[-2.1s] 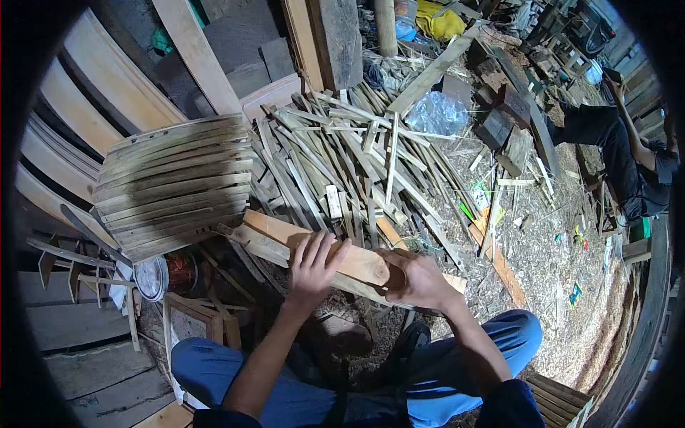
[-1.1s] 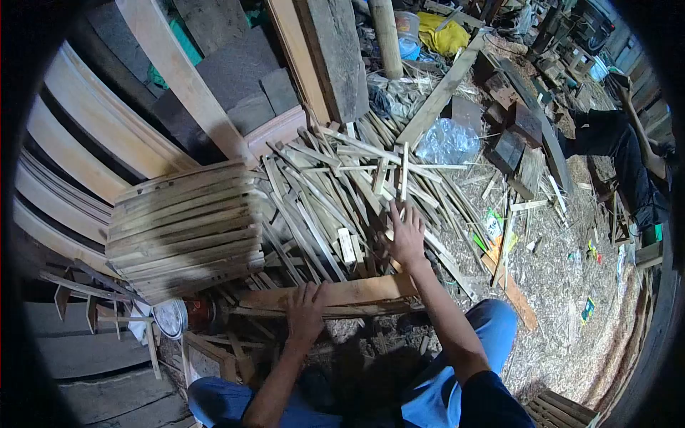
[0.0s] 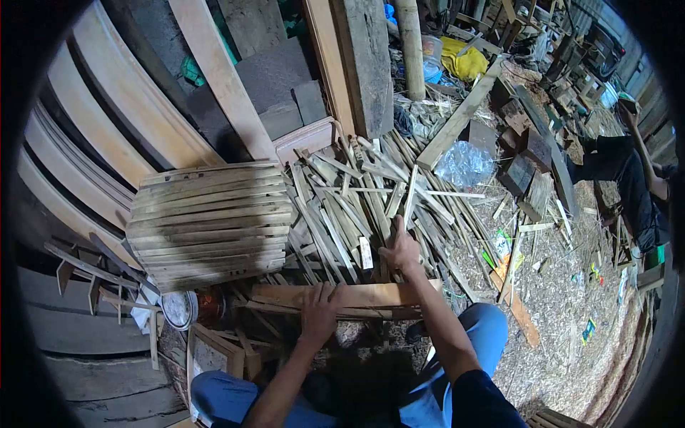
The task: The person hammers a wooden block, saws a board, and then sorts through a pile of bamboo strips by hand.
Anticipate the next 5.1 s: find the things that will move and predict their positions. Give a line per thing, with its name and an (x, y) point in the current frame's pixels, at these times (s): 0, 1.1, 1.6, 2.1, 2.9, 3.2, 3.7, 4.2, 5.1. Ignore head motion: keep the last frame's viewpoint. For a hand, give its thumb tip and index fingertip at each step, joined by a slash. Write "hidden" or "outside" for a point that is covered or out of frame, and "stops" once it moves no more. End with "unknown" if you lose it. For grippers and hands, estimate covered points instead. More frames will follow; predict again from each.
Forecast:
bundle of wooden plank and slats: (345, 299) (377, 320) (409, 323) hidden hidden hidden hidden hidden hidden
bunch of bamboo strips: (398, 212) (452, 225) (477, 221) hidden hidden hidden hidden hidden hidden
left hand: (332, 308)/(340, 281) (356, 318)/(374, 297) (388, 319)/(420, 288) unknown
right hand: (381, 248)/(399, 214) (458, 287)/(470, 244) (501, 305)/(510, 252) unknown

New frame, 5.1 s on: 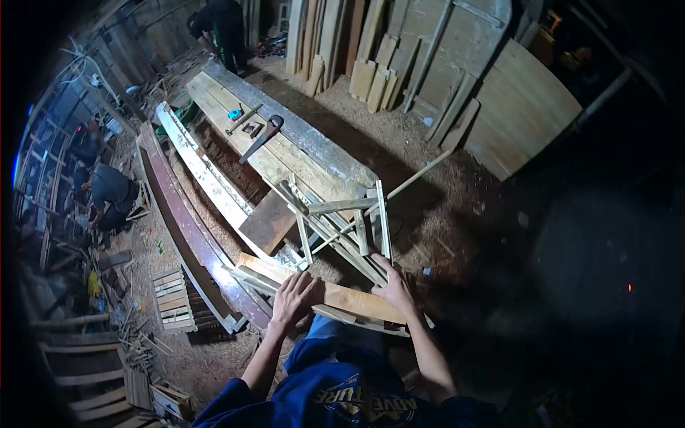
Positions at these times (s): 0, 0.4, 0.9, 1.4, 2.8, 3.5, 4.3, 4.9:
bundle of wooden plank and slats: (324, 296) (359, 225) (373, 162) (377, 114) (305, 112) (318, 141) (321, 187) (314, 181)
bunch of bamboo strips: (342, 230) (362, 167) (354, 115) (342, 91) (244, 125) (246, 162) (258, 168) (259, 169)
left hand: (311, 292)/(316, 275) (346, 218)/(351, 198) (367, 150)/(363, 135) (377, 100)/(365, 87) (302, 100)/(285, 99) (322, 124)/(298, 129) (323, 177)/(305, 184) (296, 156)/(287, 164)
right hand: (376, 286)/(375, 254) (404, 197)/(396, 170) (400, 122)/(385, 104) (383, 76)/(365, 67) (269, 85)/(249, 89) (264, 122)/(245, 129) (285, 148)/(272, 149) (286, 146)/(277, 147)

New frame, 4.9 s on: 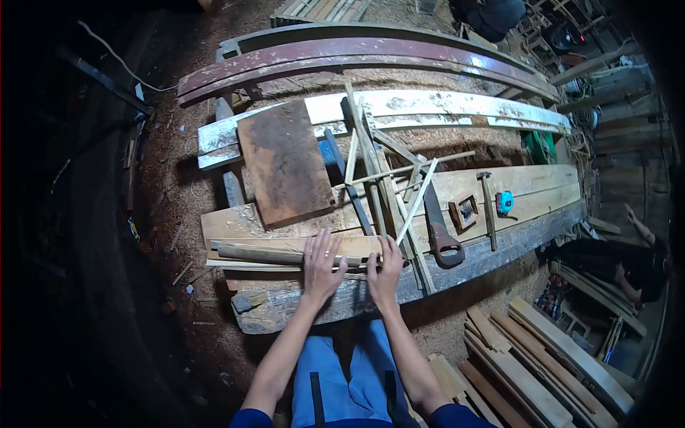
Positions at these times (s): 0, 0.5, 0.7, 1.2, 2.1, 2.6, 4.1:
hand saw: (437, 221) (437, 221) (437, 221) (437, 221) (438, 221) (442, 221) (355, 267)
left hand: (344, 256)/(338, 233) (417, 261)/(421, 243) (441, 257)/(446, 240) (471, 241)/(477, 223) (445, 233)/(446, 218) (434, 233)/(431, 215) (329, 274)/(324, 247)
right hand: (373, 252)/(383, 235) (447, 249)/(457, 236) (464, 246)/(474, 234) (492, 229)/(505, 218) (448, 249)/(460, 234) (449, 263)/(461, 247) (357, 300)/(368, 291)

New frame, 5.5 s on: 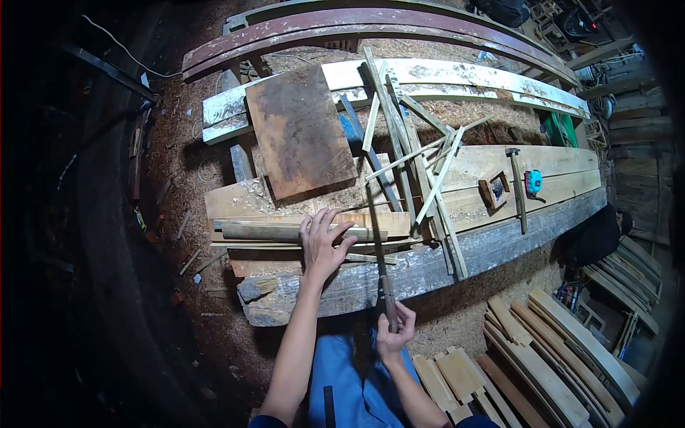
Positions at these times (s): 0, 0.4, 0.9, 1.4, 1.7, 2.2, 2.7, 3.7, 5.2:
bundle of wooden plank and slats: (310, 231) (310, 232) (311, 238) (311, 234) (297, 239) (312, 245) stops
hand saw: (381, 262) (378, 252) (389, 255) (375, 215) (387, 191) (388, 188) (388, 188) (388, 188) (385, 182)
dark brown wooden block: (301, 133) (301, 133) (301, 133) (301, 133) (301, 133) (297, 129) (292, 132) (248, 106) (274, 84)
left hand: (355, 237)/(348, 219) (357, 241)/(345, 224) (340, 248)/(334, 237) (314, 220)/(301, 199) (308, 217)/(297, 196) (302, 186)/(274, 157) (273, 192)/(256, 159) (189, 111)/(188, 85) (303, 199)/(318, 186)
right hand: (383, 311)/(397, 299) (380, 301)/(392, 287) (398, 305)/(409, 288) (385, 272)/(393, 256) (374, 244)/(382, 223) (334, 177)/(347, 140) (309, 196)/(325, 152) (215, 162)/(234, 151) (376, 225)/(394, 218)

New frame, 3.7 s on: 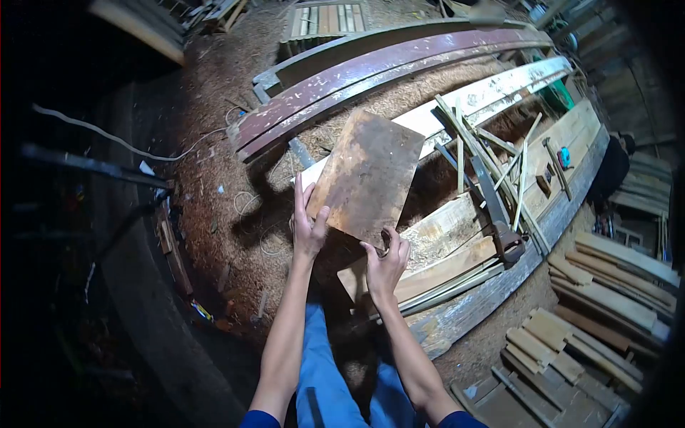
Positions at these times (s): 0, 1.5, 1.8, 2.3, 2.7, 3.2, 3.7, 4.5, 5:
hand saw: (496, 212) (489, 207) (509, 261) (492, 288) (491, 293) (491, 293) (491, 293) hidden hidden
dark brown wooden block: (366, 178) (367, 146) stops
left hand: (329, 203)/(296, 171) (457, 247)/(463, 232) (468, 273)/(478, 249) (468, 296)/(483, 258) (469, 276)/(478, 244) (378, 273)/(387, 233) (119, 232)/(117, 195) (114, 75)/(115, 68) (137, 26)/(138, 23)
right hand: (366, 245)/(387, 229) (502, 243)/(513, 233) (509, 297)/(521, 291) (473, 309)/(486, 303) (474, 294)/(489, 287) (421, 289)/(455, 275) (168, 239)/(175, 200) (154, 58)/(166, 34) (168, 13)/outside

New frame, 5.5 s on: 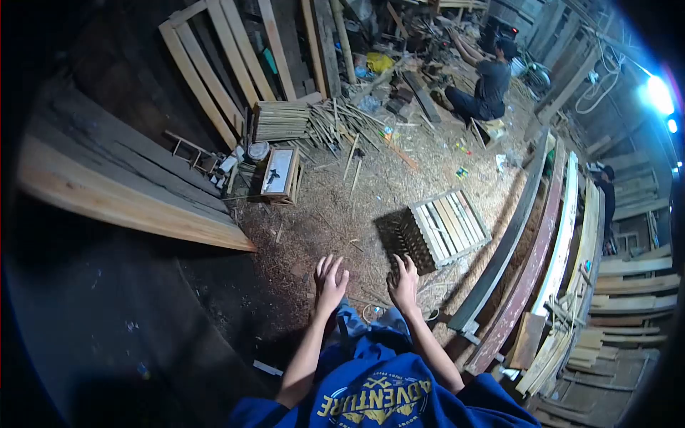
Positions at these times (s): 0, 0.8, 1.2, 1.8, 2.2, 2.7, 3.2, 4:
right hand: (389, 273)/(397, 253) (344, 181)/(349, 165) (337, 132)/(342, 120) (339, 107)/(345, 101) (332, 89)/(337, 83) (331, 112)/(334, 106) (328, 135)/(335, 124) (336, 123)/(339, 114)

